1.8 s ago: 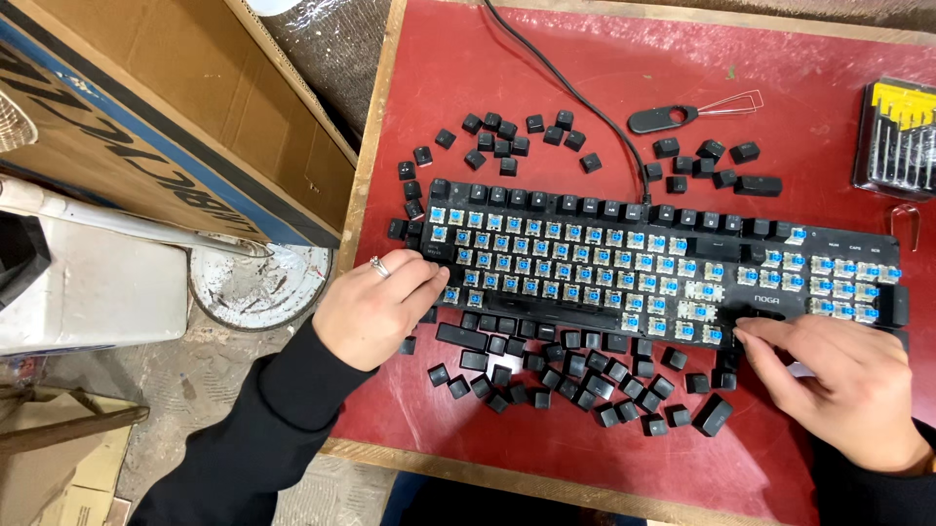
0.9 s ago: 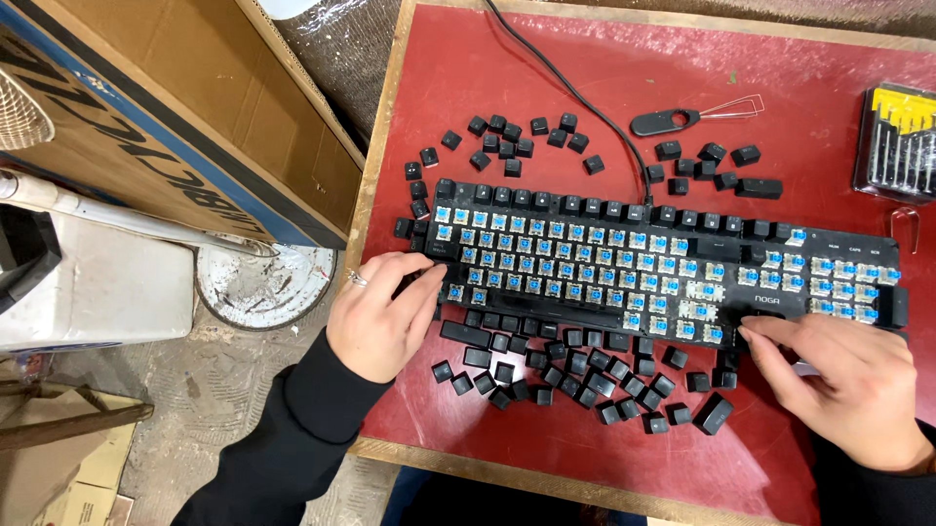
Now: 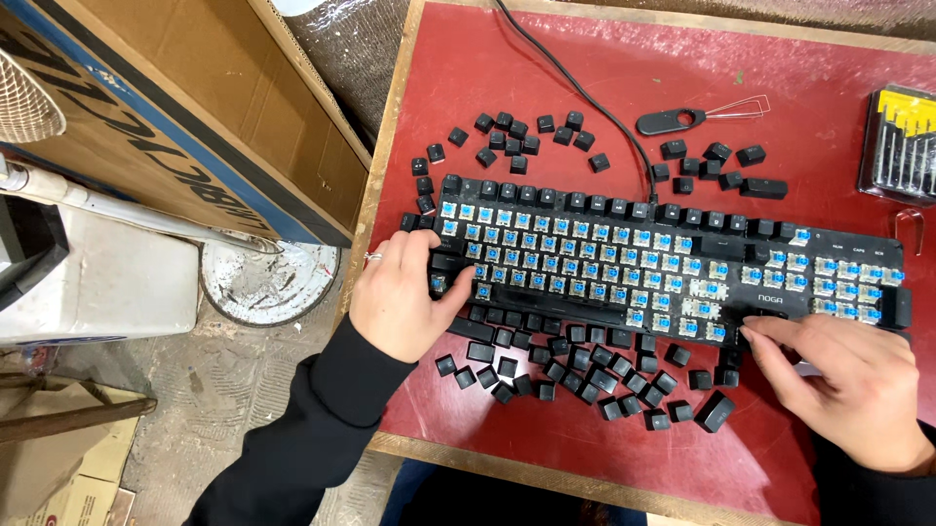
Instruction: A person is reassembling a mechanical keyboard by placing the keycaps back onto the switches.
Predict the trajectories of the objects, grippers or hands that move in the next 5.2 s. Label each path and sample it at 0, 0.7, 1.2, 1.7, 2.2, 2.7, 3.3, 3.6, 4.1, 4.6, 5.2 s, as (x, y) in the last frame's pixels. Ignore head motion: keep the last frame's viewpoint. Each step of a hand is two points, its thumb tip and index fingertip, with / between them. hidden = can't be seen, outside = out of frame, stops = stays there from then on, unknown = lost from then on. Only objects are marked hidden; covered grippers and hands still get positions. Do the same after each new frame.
left hand: (469, 269)/(434, 247) (432, 287)/(454, 269) (436, 288)/(457, 267) (434, 295)/(462, 270) (420, 296)/(458, 264) (418, 305)/(456, 260) (425, 290)/(437, 264) (426, 287)/(437, 264) stops
right hand: (748, 334)/(754, 331) (747, 334)/(754, 334) (742, 335)/(746, 333) (735, 338)/(738, 331) (741, 332)/(743, 329) (751, 325)/(751, 324) (753, 322)/(753, 324) (754, 328)/(755, 327) (706, 350)/(709, 346) (660, 376)/(648, 360) (660, 380)/(647, 356)

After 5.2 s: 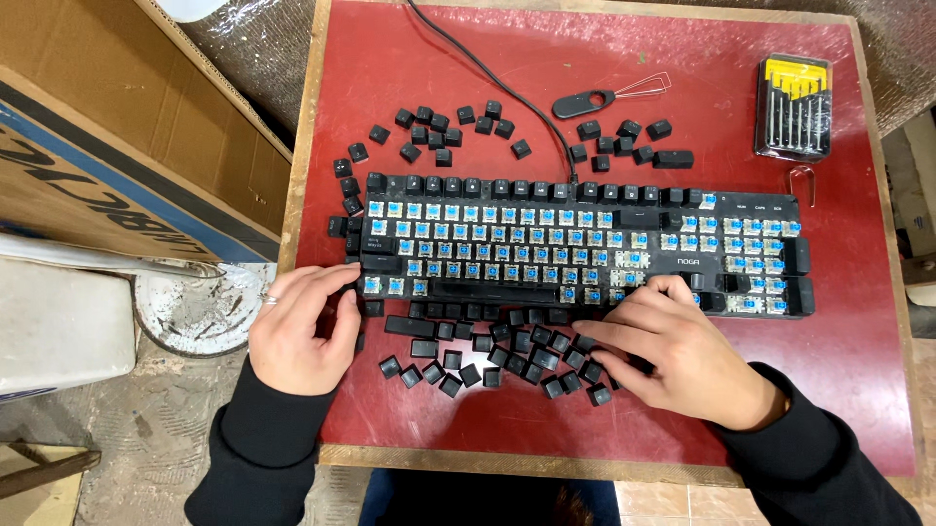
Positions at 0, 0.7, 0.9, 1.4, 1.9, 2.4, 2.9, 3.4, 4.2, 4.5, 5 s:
small black keycap: hidden hidden hidden (605, 328) (663, 281) (674, 241) (702, 189) (714, 197) stops
right hand: (592, 354)/(578, 333) (581, 348)/(577, 334) (578, 350)/(579, 335) (603, 340)/(600, 320) (656, 294)/(659, 276) (669, 249)/(673, 233) (706, 195)/(707, 175) (713, 206)/(713, 187) (710, 204)/(707, 185) (707, 205)/(704, 185) (711, 211)/(712, 182)

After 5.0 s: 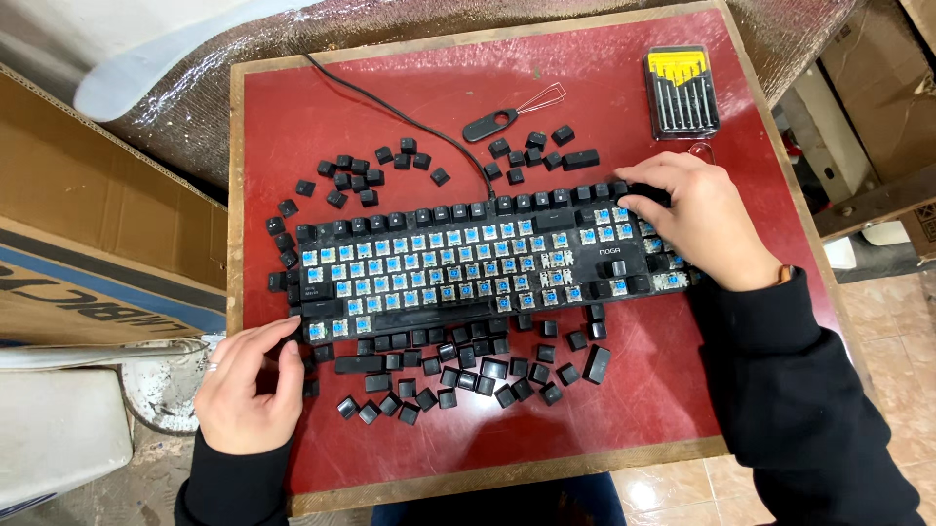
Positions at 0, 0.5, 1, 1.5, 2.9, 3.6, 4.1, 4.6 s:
small black keycap: hidden hidden hidden hidden (269, 341) (269, 341) (277, 352) (291, 373)
left hand: (286, 342)/(297, 326) (288, 342)/(299, 326) (288, 342)/(298, 326) (287, 341)/(296, 327) (318, 356)/(336, 352) (249, 345)/(259, 327) (295, 357)/(290, 335) (311, 364)/(304, 353)
right hand: (622, 201)/(616, 175) (627, 202)/(621, 173) (606, 205)/(601, 171) (601, 207)/(594, 182) (516, 333)/(509, 339) (527, 323)/(514, 320) stops

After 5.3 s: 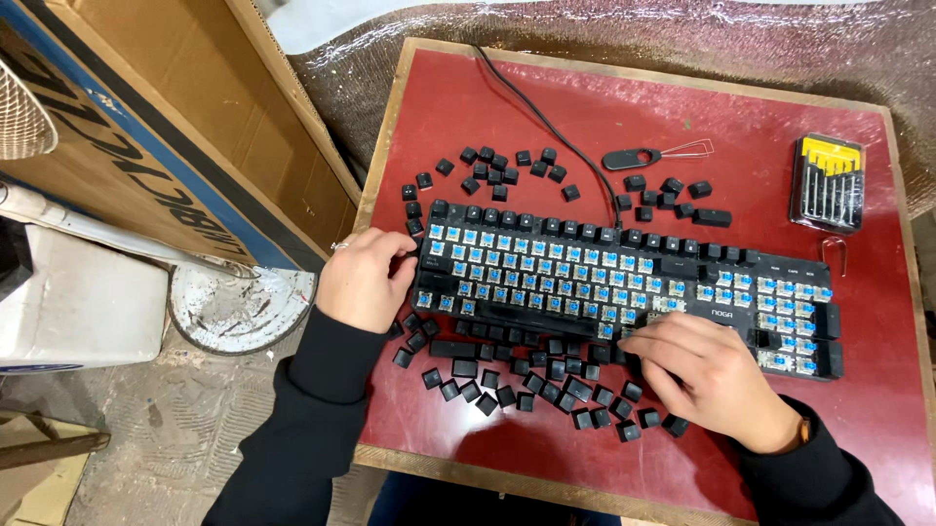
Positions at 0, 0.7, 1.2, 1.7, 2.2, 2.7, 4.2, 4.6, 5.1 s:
left hand: (410, 257)/(411, 247) (407, 261)/(428, 242) (488, 321)/(496, 309) (525, 380)/(530, 377) (526, 391)/(519, 400) (526, 383)/(521, 394) (524, 386)/(514, 399) (520, 382)/(513, 396) (516, 402)/(504, 410)
right hand: (643, 352)/(623, 348) (667, 340)/(651, 331) (704, 319)/(686, 310) (647, 368)/(630, 351) (646, 366)/(635, 350) (648, 363)/(644, 356) (651, 364)/(648, 370) (650, 367)/(646, 367) (655, 345)/(651, 345)

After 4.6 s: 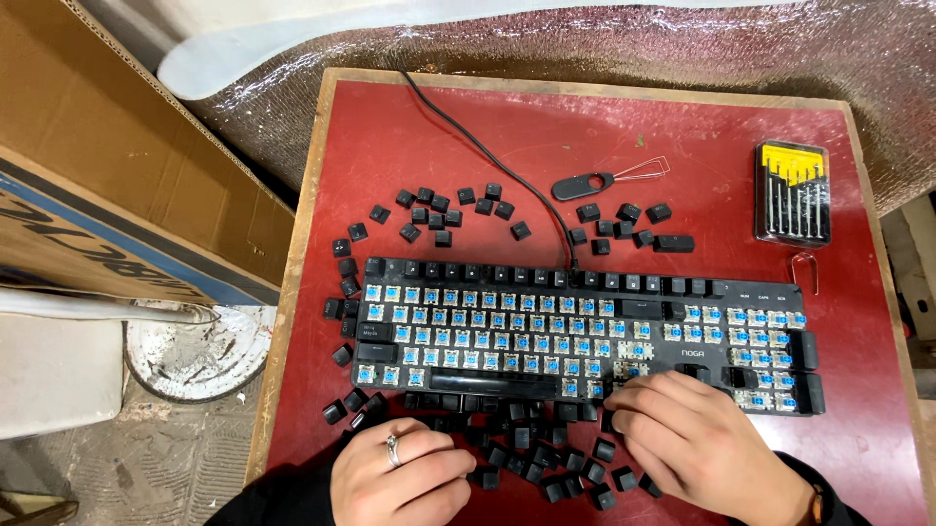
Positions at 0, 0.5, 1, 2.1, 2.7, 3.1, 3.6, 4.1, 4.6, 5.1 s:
small black keycap: (440, 203) (440, 203) (440, 203) (442, 198) (483, 219) (501, 330) (498, 318) (494, 318) stops
left hand: (468, 483)/(465, 492) (463, 512)/(454, 516) outside outside outside outside outside outside/(484, 519) stops
right hand: (618, 428)/(615, 426) (621, 404)/(617, 402) (500, 235)/(499, 243) (469, 187)/(444, 198) (489, 238)/(484, 215) (504, 339)/(498, 322) (499, 327)/(494, 306) stops

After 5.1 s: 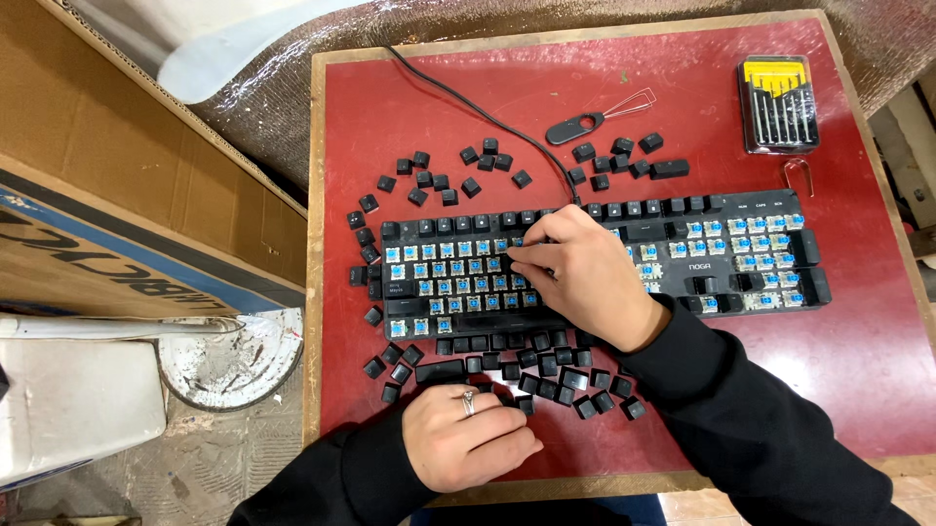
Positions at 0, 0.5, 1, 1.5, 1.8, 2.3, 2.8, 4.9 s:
long black keycap: (440, 373) (440, 373) (440, 373) (440, 373) (440, 373) (440, 373) (440, 373) (425, 355)
left hand: (545, 442)/(529, 436) (543, 448)/(524, 448) (539, 437)/(514, 441) (442, 380)/(428, 384) (379, 342)/(372, 345) (413, 344)/(412, 342) (422, 362)/(431, 354) (427, 362)/(416, 349)
right hand: (515, 264)/(508, 252) (514, 269)/(510, 254) (599, 275)/(594, 256) (658, 315)/(651, 303) (655, 334)/(651, 324) (659, 321)/(656, 319) (705, 308)/(697, 315) (898, 252)/(857, 250)

